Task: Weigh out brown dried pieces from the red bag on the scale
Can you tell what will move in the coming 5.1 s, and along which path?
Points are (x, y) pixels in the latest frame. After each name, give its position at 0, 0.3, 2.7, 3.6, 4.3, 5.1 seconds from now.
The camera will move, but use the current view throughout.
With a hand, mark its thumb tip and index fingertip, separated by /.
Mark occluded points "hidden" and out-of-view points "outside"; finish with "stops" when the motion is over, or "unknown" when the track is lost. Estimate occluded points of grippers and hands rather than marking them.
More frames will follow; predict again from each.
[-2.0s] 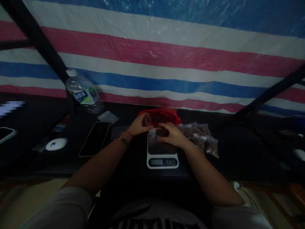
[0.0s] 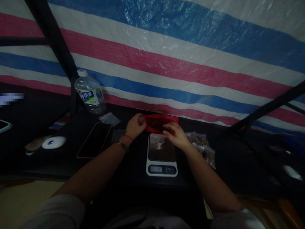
small clear zip bag: (142, 120) (141, 121) (154, 120) (153, 126) (152, 123) (151, 123)
small clear measuring cup: (167, 132) (172, 125) hidden (159, 123) (160, 124) (161, 125)
left hand: (144, 123)/(143, 116) (144, 123)/(143, 119) (158, 123)/(156, 119) (157, 128)/(154, 126) (155, 125)/(152, 122) (155, 125)/(152, 121)
right hand: (165, 133)/(163, 126) (169, 125)/(167, 123) unknown

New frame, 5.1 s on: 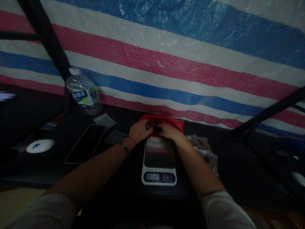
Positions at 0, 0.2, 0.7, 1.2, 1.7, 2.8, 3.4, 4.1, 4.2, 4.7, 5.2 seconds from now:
small clear measuring cup: (159, 128) (159, 128) (160, 129) (155, 124) hidden (160, 124) (158, 128) (156, 124) (156, 125) (158, 122) (163, 143)
left hand: (152, 127)/(150, 123) (153, 128)/(150, 124) (154, 130)/(152, 126) (154, 130)/(153, 126) (153, 129)/(153, 123) (154, 130)/(153, 125) (154, 127)/(151, 124) (153, 129)/(152, 128) (153, 129)/(152, 128) (153, 129)/(154, 123) (151, 126)/(152, 117)

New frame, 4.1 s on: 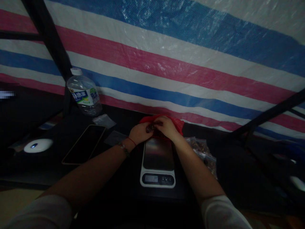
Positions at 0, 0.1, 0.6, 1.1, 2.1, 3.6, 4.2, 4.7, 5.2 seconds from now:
small clear zip bag: (150, 128) (150, 128) (149, 127) (146, 126) (148, 127) (142, 123) stops
small clear measuring cup: (156, 125) (156, 126) (157, 124) (161, 145) (159, 147) stops
left hand: (153, 131)/(152, 129) (153, 131)/(151, 129) (152, 130)/(153, 124) (150, 128)/(152, 119) (152, 132)/(152, 121) (146, 125)/(145, 120) stops
right hand: (157, 125)/(153, 123) (156, 126)/(152, 124) (154, 127)/(152, 119) (159, 149)/(159, 139) (151, 126)/(149, 127) (151, 134)/(147, 131) (158, 134)/(154, 131) (156, 133)/(152, 133) (162, 134)/(159, 134)

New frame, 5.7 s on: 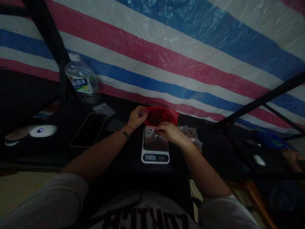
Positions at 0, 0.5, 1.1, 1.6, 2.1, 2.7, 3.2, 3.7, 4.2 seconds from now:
small clear zip bag: (142, 112) (142, 113) (141, 112) (142, 112) (141, 113) (142, 112) (142, 113) (144, 114) (149, 117)
left hand: (146, 114)/(145, 110) (146, 114)/(145, 110) (146, 114)/(145, 110) (146, 114)/(145, 110) (146, 114)/(145, 110) (146, 114)/(145, 110) (146, 114)/(145, 110) (148, 117)/(148, 113) (150, 121)/(151, 117)
right hand: (158, 133)/(155, 134) (160, 126)/(157, 127) (150, 125)/(147, 127) (164, 131)/(162, 132) (164, 123)/(161, 120) (157, 129)/(155, 130) (159, 123)/(157, 123) (159, 121)/(156, 120) (160, 122)/(157, 120)

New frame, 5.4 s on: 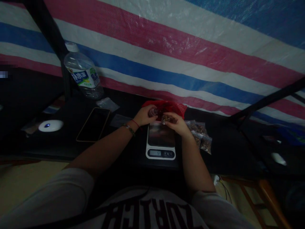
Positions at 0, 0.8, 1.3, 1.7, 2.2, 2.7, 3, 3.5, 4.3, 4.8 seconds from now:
small clear zip bag: (153, 112) (153, 114) (153, 114) (150, 110) (152, 110) (157, 109) (160, 113) (159, 114) stops
small clear measuring cup: (166, 119) (159, 113) (160, 113) (164, 129) stops
left hand: (156, 117)/(157, 110) (159, 120)/(159, 112) (159, 119)/(160, 111) (156, 114)/(154, 102) (159, 117)/(151, 97) (158, 115)/(158, 108) (157, 111)/(158, 109) (157, 111)/(156, 110) (158, 113)/(157, 113) (159, 114)/(159, 115)
right hand: (165, 123)/(163, 114) (157, 117)/(154, 111) (161, 118)/(157, 104) (162, 132)/(161, 118) (158, 108)/(156, 110) (162, 109)/(161, 104) (164, 112)/(163, 111) (164, 113)/(163, 112) (164, 113)/(162, 114) (162, 114)/(161, 116)

